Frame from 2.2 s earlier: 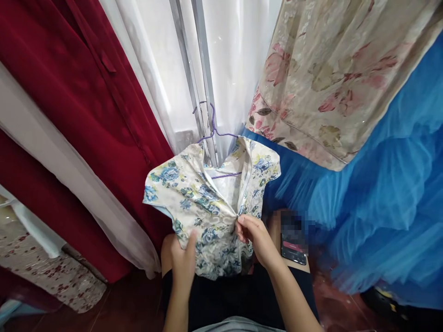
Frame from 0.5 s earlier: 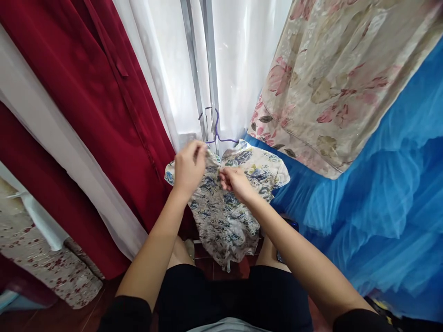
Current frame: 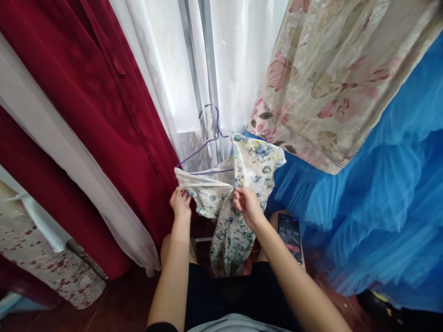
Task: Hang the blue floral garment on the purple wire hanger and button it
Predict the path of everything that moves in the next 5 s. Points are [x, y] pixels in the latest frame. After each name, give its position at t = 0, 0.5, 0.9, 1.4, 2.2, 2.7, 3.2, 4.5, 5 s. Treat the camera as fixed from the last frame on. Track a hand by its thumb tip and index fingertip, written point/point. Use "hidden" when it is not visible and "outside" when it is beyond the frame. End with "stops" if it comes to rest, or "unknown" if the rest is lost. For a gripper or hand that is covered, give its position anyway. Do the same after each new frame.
white and blue floral garment: [234, 201] [231, 208] [235, 262] [233, 246] [222, 197] [227, 199] [219, 208] hidden hidden
left hand: [179, 184]/[181, 189] [204, 209]/[208, 207] [235, 224]/[238, 214] [187, 228]/[182, 227] [197, 155]/[194, 146] [181, 151]/[186, 154] [159, 164]/[162, 169] unknown
right hand: [236, 189]/[238, 199] [249, 216]/[249, 217] [231, 234]/[233, 241] [245, 207]/[244, 205] [262, 164]/[259, 152] unknown

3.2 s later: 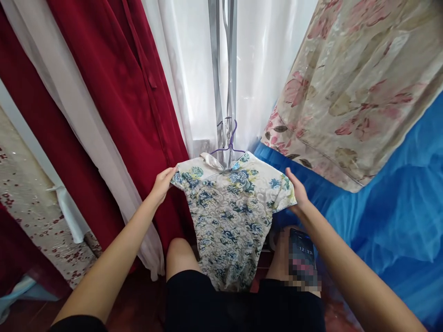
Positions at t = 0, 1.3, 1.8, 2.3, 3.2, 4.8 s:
white and blue floral garment: [232, 214] hidden hidden [222, 211] [230, 199] [230, 209]
purple wire hanger: [230, 160] hidden hidden [231, 166] [220, 162] [220, 162]
right hand: [284, 167]/[268, 180] [285, 267]/[261, 276] [285, 255]/[272, 264] [251, 232]/[248, 237] [240, 229]/[243, 238] [224, 205]/[227, 211]

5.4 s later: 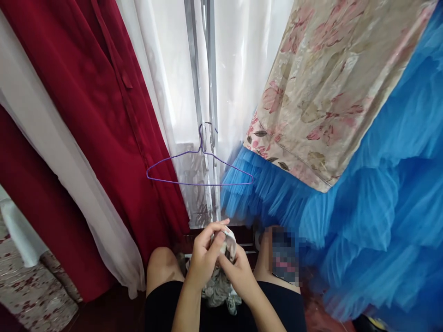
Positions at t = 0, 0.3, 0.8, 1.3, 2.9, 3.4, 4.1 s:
white and blue floral garment: [221, 275] [245, 279] [242, 229] [221, 220] [220, 212] [189, 276] [229, 225]
purple wire hanger: [201, 168] [201, 168] [201, 168] [201, 168] [205, 161] [152, 217] [231, 165]
left hand: [224, 232]/[227, 227] [236, 273]/[239, 252] [213, 252]/[213, 244] [173, 231]/[171, 238] [172, 169]/[173, 172] [155, 169]/[166, 189] [172, 205]/[191, 202]
right hand: [216, 249]/[211, 242] [248, 253]/[243, 259] [269, 167]/[272, 171] [227, 164]/[239, 169] [260, 145]/[259, 157] [208, 225]/[193, 216] [281, 181]/[273, 184]

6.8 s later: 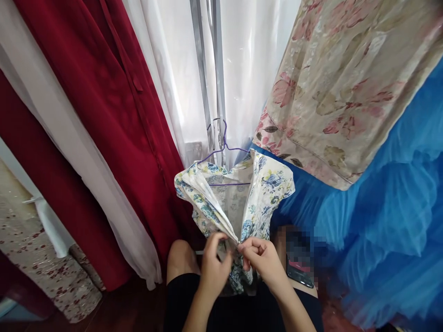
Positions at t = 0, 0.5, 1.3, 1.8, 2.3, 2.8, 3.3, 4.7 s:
white and blue floral garment: [232, 212] [229, 213] [230, 207] [232, 205] [235, 213] [260, 242] [237, 272] [215, 217]
left hand: [225, 247]/[223, 239] [244, 252]/[247, 259] [230, 213]/[230, 204] [209, 156]/[210, 157] [182, 183]/[184, 191] [217, 219]/[219, 219] [225, 232]/[224, 216] [188, 184]/[188, 184]
right hand: [238, 246]/[244, 258] [250, 228]/[249, 239] [238, 174]/[238, 180] [224, 179]/[228, 185] [221, 199]/[226, 205] [241, 234]/[243, 240] [232, 267]/[227, 249] [234, 188]/[232, 189]

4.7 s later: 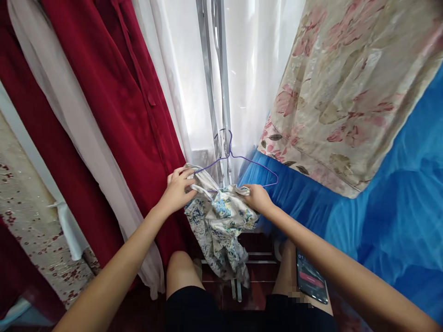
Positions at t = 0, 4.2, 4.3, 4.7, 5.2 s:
right hand: [240, 194]/[238, 195] [275, 267]/[260, 278] [265, 255]/[254, 262] [246, 226]/[247, 244] [243, 239]/[249, 253]

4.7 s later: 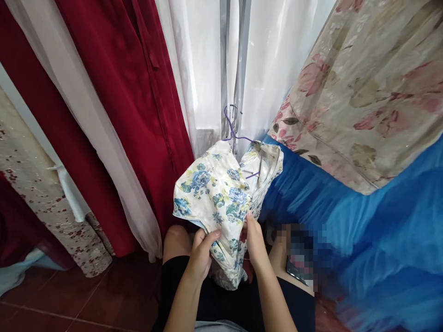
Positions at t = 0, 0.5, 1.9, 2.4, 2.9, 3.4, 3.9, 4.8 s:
white and blue floral garment: [225, 205] [220, 205] [232, 208] [223, 197] [230, 220] [246, 257] [260, 290] [288, 236]
left hand: [220, 231]/[217, 226] [170, 216]/[166, 217] [221, 181]/[222, 172] [187, 139]/[189, 142] [182, 189]/[184, 196] [261, 230]/[263, 215] unknown
right hand: [246, 209]/[244, 227] [241, 222]/[245, 235] [234, 169]/[229, 178] [229, 184]/[229, 193] [243, 226]/[242, 236] [254, 241]/[250, 246] [292, 291]/[301, 294] [278, 182]/[281, 184]

